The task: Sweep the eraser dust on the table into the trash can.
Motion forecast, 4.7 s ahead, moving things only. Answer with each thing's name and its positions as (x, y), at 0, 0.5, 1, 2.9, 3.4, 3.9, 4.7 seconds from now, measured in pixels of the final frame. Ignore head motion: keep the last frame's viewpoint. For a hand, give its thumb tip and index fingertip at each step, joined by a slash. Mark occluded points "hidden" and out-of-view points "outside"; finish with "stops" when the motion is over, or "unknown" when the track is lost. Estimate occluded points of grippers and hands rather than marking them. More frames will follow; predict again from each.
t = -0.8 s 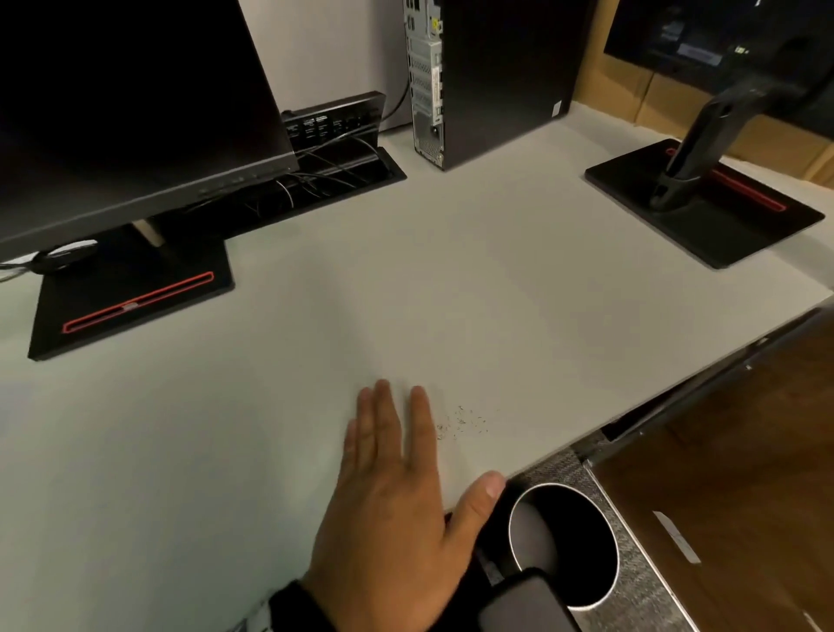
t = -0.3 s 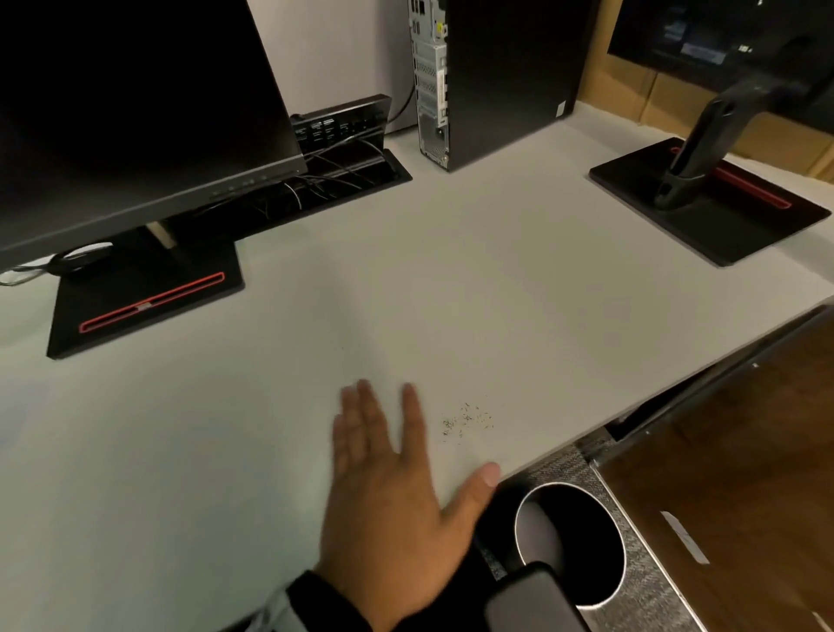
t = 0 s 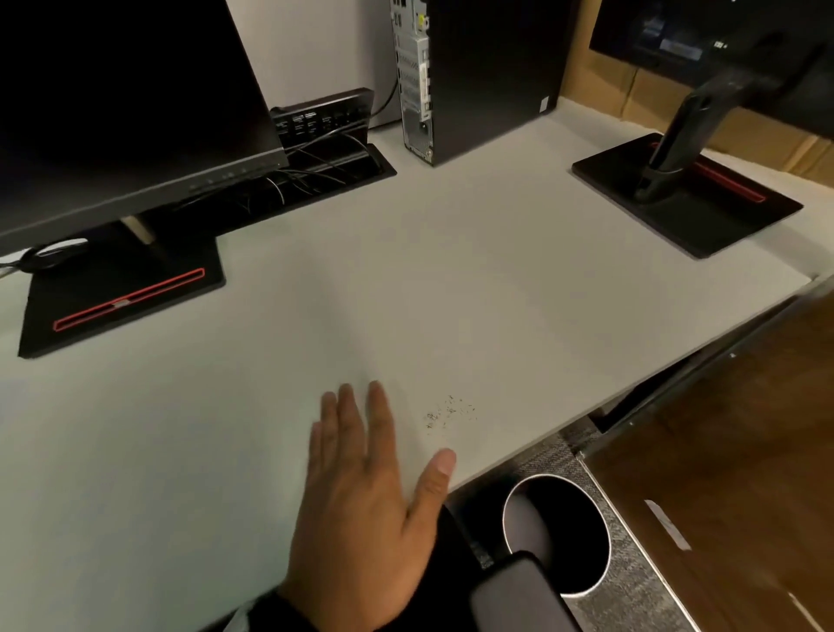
round black trash can with white rim: (556, 534) (556, 534) (556, 534) (556, 534) hidden hidden (580, 454)
dark eraser dust: (448, 412) (448, 412) hidden (460, 427) (460, 427) (460, 427) (478, 429)

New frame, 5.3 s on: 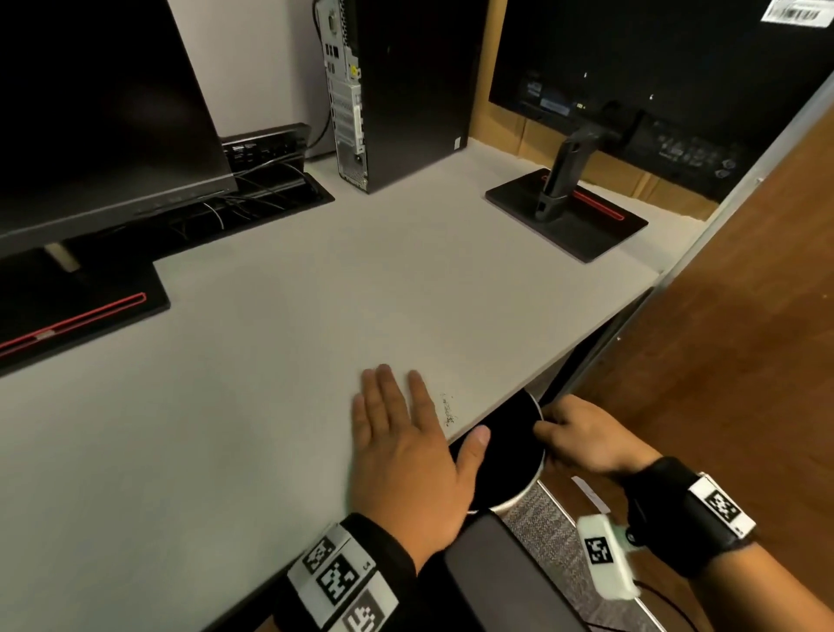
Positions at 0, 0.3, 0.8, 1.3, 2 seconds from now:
round black trash can with white rim: (498, 453) (507, 439) (527, 441) (530, 415) (506, 447)
left hand: (486, 429)/(419, 364) (524, 432)/(473, 359) (553, 461)/(519, 380) (564, 488)/(541, 408) (502, 438)/(443, 366)

